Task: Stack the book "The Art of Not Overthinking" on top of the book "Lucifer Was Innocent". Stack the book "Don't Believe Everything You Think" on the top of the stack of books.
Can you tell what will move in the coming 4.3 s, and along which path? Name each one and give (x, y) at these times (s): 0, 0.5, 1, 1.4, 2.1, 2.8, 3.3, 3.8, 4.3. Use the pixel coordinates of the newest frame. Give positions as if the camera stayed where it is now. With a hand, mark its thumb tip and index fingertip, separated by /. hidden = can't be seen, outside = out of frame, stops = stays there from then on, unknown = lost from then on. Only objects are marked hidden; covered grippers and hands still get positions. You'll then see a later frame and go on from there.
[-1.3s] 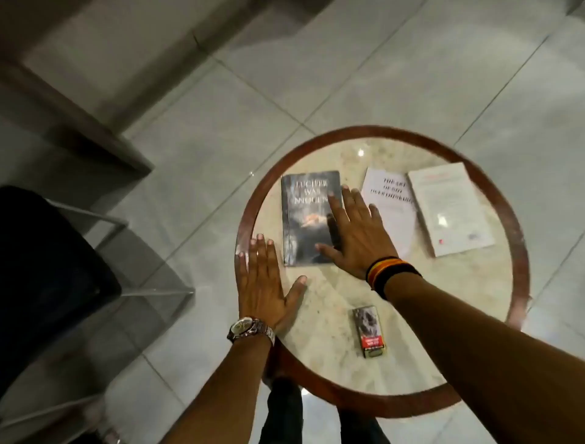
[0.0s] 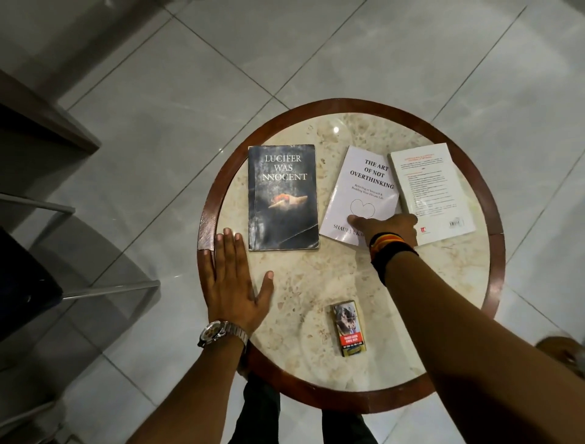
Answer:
lavender book "The Art of Not Overthinking": (363, 197) (359, 183) (282, 196) (281, 197) (270, 198) (270, 198) (270, 198) hidden hidden
white book "Don't Believe Everything You Think": (432, 193) (432, 193) (432, 193) (432, 193) (440, 187) (337, 148) (277, 200) stops
right hand: (349, 213)/(395, 219) (375, 192)/(390, 191) (301, 209)/(304, 208) (309, 219)/(312, 218) (419, 203)/(468, 202) (338, 197)/(349, 160) (274, 216)/(296, 194) (305, 205)/(316, 207) (307, 208)/(320, 214)

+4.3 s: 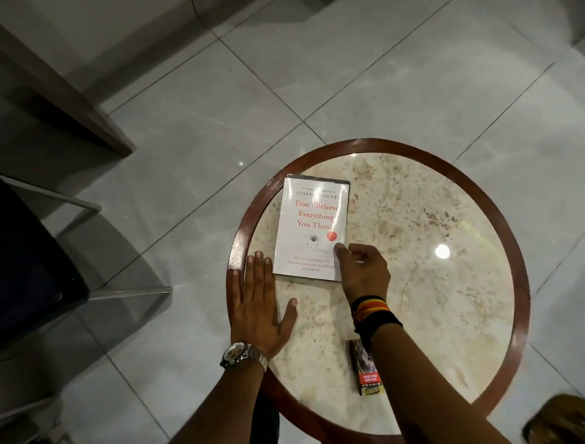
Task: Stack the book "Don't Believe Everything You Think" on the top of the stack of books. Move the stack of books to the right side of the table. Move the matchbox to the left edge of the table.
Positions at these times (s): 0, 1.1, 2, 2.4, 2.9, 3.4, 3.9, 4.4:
dark book "Lucifer Was Innocent": hidden (330, 171) (392, 171) (450, 182) (452, 195) stops
white book "Don't Believe Everything You Think": (312, 229) (322, 229) (390, 236) (455, 245) stops
small matchbox with red label: (366, 368) (366, 368) (366, 368) (366, 368) (366, 368) (366, 368) (357, 351) (290, 210)
left hand: (291, 297)/(265, 258) (305, 204)/(303, 206) (370, 216)/(351, 201) (440, 213)/(411, 211) (438, 230)/(422, 222) (323, 255)/(306, 231) (279, 282)/(262, 253) (278, 289)/(262, 251)
right hand: (340, 242)/(350, 248) (339, 226)/(341, 229) (406, 231)/(421, 211) (473, 231)/(476, 228) (482, 244)/(489, 238) (452, 306)/(463, 290) (341, 380)/(367, 360) (275, 232)/(301, 219)

